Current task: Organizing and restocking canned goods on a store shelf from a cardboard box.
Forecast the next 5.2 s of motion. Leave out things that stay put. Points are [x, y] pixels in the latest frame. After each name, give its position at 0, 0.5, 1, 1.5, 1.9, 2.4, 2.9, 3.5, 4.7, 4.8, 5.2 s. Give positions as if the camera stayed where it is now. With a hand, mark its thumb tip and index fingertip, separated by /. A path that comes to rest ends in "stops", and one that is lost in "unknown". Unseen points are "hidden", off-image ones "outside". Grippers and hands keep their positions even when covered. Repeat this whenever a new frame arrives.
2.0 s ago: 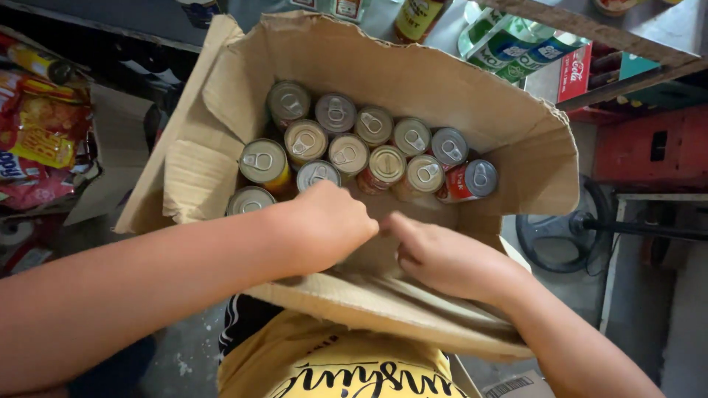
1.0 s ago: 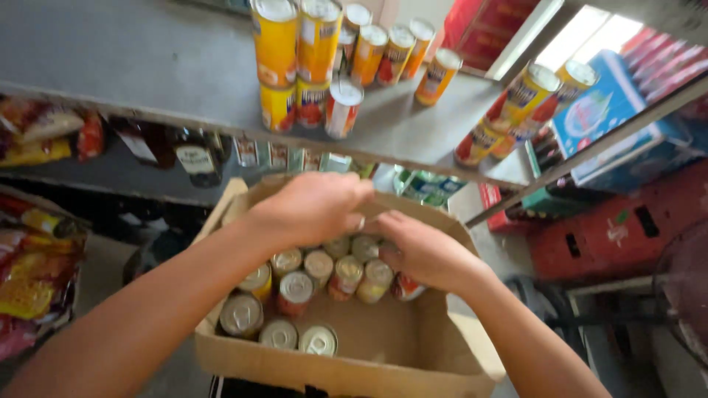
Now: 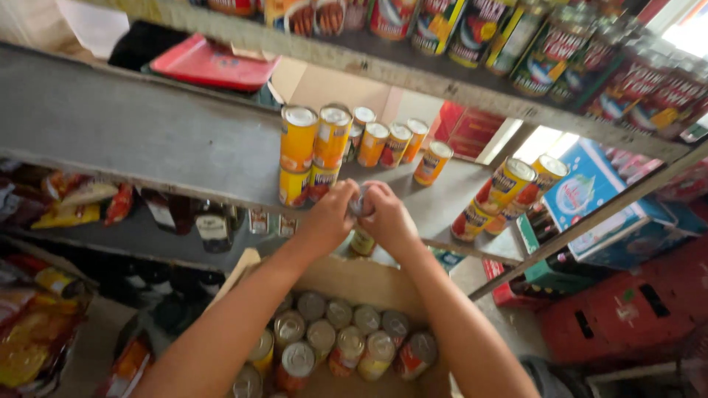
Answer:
white and red can: [361, 205] [390, 253] [362, 357] [344, 369] [337, 373] [325, 377] [323, 384] stops
yellow-orange pull-tab can: [332, 136] [332, 136] [332, 136] [332, 136] [332, 136] [332, 136] [332, 136] [331, 133] [382, 356] [377, 377] [358, 394]
left hand: [350, 215]/[354, 194] [397, 268]/[405, 205] [355, 384]/[371, 347] [334, 391]/[355, 350] [324, 379]/[333, 366] [315, 375]/[321, 360] [346, 277]/[351, 262] [321, 150]/[328, 112] [343, 360]/[362, 341] [338, 376]/[361, 364] [331, 391]/[342, 384]
right hand: [359, 216]/[369, 208] [398, 253]/[413, 233] [387, 386]/[384, 366] outside/[360, 395] [356, 396]/[335, 376] [336, 397]/[317, 388] [361, 322]/[367, 319] [345, 167]/[342, 113] [392, 369]/[389, 321] [386, 397]/[378, 337] outside/[363, 373]

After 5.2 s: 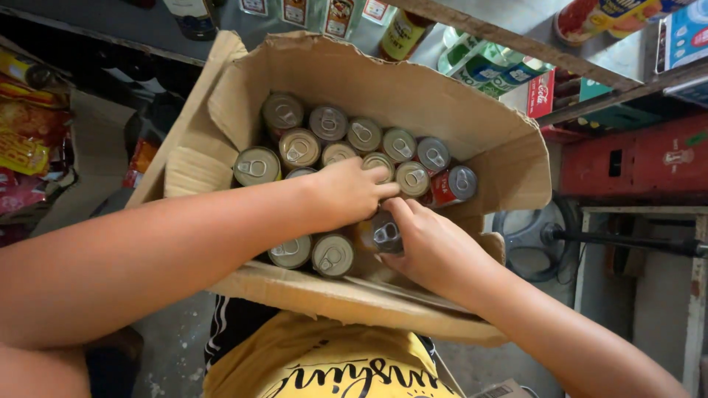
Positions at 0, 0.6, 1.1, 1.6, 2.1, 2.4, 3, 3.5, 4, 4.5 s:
yellow-orange pull-tab can: [379, 233] [385, 221] [373, 273] [376, 285] stops
yellow-orange can: hidden hidden hidden hidden hidden hidden hidden [568, 171] [408, 219] [386, 209]
left hand: [345, 215]/[358, 208] [338, 222]/[355, 209] [340, 210]/[356, 205] [385, 120]/[399, 97] unknown
right hand: [384, 261]/[386, 206] [389, 244]/[395, 198] [385, 288]/[378, 247] [410, 217]/[412, 168] outside outside outside [540, 159]/[597, 44] [407, 235]/[423, 187] [388, 228]/[389, 179]

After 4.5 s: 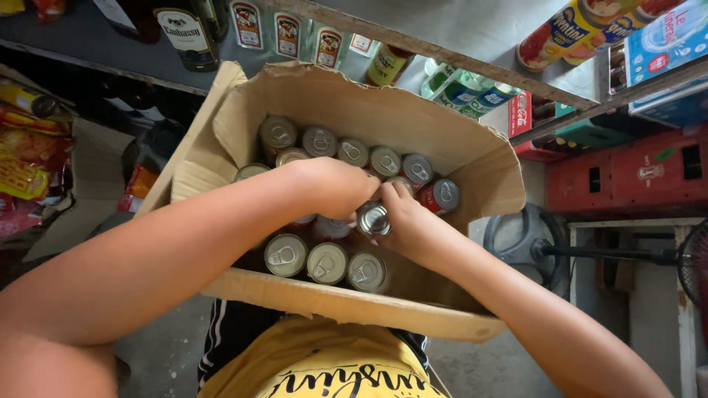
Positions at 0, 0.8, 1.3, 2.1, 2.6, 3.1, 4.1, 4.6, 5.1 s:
yellow-orange can: [373, 219] [366, 238] stops
yellow Argentina can with red picture: outside outside outside outside outside [457, 215] [438, 215] [448, 196] [431, 203]
red-labelled pull-tab can: [439, 197] [439, 197] [439, 197] [439, 197] [439, 197] [439, 197] [439, 197] [422, 227] [423, 226]
left hand: [349, 220]/[355, 200] [378, 30]/outside outside outside [409, 20]/outside [439, 202]/[503, 140] [403, 217]/[426, 200] [394, 247]/[417, 239] [390, 254]/[406, 253]
right hand: [375, 239]/[376, 194] [403, 133]/[412, 71] outside [360, 4]/outside [414, 46]/outside [459, 220]/[464, 171] [450, 224]/[449, 182] [441, 207]/[441, 174] [442, 234]/[429, 206]

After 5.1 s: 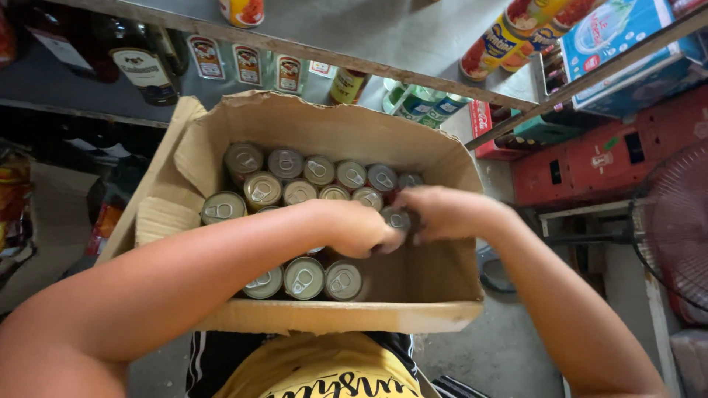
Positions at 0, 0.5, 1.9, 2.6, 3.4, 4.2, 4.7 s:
yellow can: [242, 12] [242, 12] outside [425, 59] [396, 229] [382, 251] [382, 247]
red-labelled pull-tab can: [396, 224] [405, 213] hidden [407, 209] hidden hidden [395, 212]
left hand: [368, 254]/[383, 251] [371, 261]/[397, 237] [238, 4]/outside [366, 121]/[404, 72] [375, 242]/[384, 216] [366, 256]/[394, 246] [357, 262]/[388, 245]
right hand: [414, 229]/[400, 205] [408, 218]/[413, 181] [239, 5]/outside [436, 91]/[450, 30] [401, 244]/[402, 205] [418, 223]/[406, 197] [414, 216]/[413, 191]

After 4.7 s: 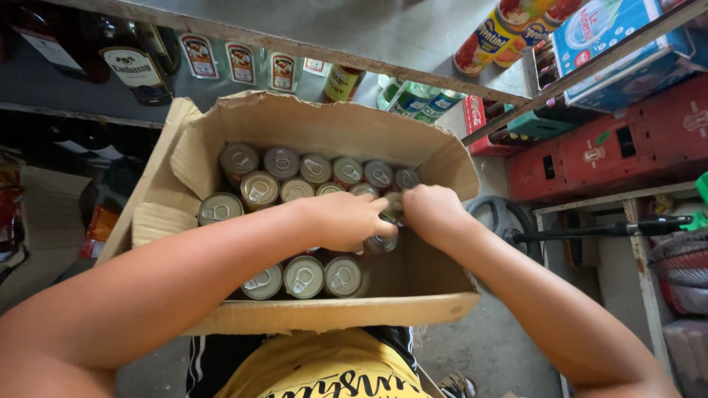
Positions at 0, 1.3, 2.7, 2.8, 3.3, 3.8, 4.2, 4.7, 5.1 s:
Argentina corned beef can: [518, 10] [518, 10] [508, 126] [481, 162] [428, 225] [416, 231] [415, 233] [411, 223] [418, 228]
left hand: [357, 255]/[387, 238] [424, 200]/[430, 191] [486, 167]/[513, 103] [436, 201]/[459, 161] [379, 252]/[404, 209] [372, 231]/[373, 218] [372, 226]/[372, 220] [375, 234]/[384, 207] [376, 252]/[398, 221]
right hand: [412, 210]/[410, 185] [491, 131]/[489, 115] [532, 119]/[535, 84] [488, 169]/[499, 123] [437, 239]/[448, 206] [426, 245]/[438, 207] [423, 251]/[431, 213] [422, 224]/[436, 199] [424, 273]/[428, 272]

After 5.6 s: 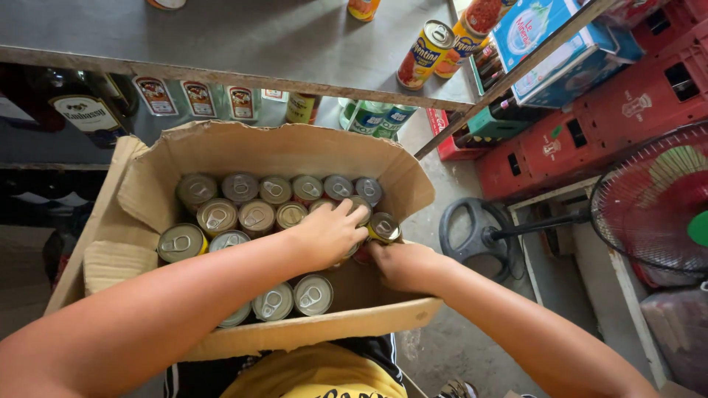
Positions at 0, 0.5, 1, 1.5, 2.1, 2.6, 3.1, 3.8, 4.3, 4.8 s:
Argentina corned beef can: [424, 55] [424, 55] [424, 55] [424, 55] [448, 74] [473, 141] [392, 258] [372, 267] [375, 289] [397, 295]
left hand: [342, 251]/[354, 235] [340, 252]/[349, 242] [345, 259]/[363, 232] [418, 115]/[431, 49] [436, 111]/[466, 56] [370, 207]/[367, 186] [340, 253]/[354, 223] [344, 272]/[361, 227] [340, 274]/[358, 233] [394, 192]/[404, 143]
right hand: [384, 275]/[379, 255] [368, 285]/[364, 263] [365, 281]/[358, 268] [448, 110]/[448, 87] [439, 84]/[485, 44] [485, 147]/[513, 106] [392, 269]/[390, 222] [384, 293]/[376, 245] [400, 301]/[371, 269] [439, 165]/[442, 140]

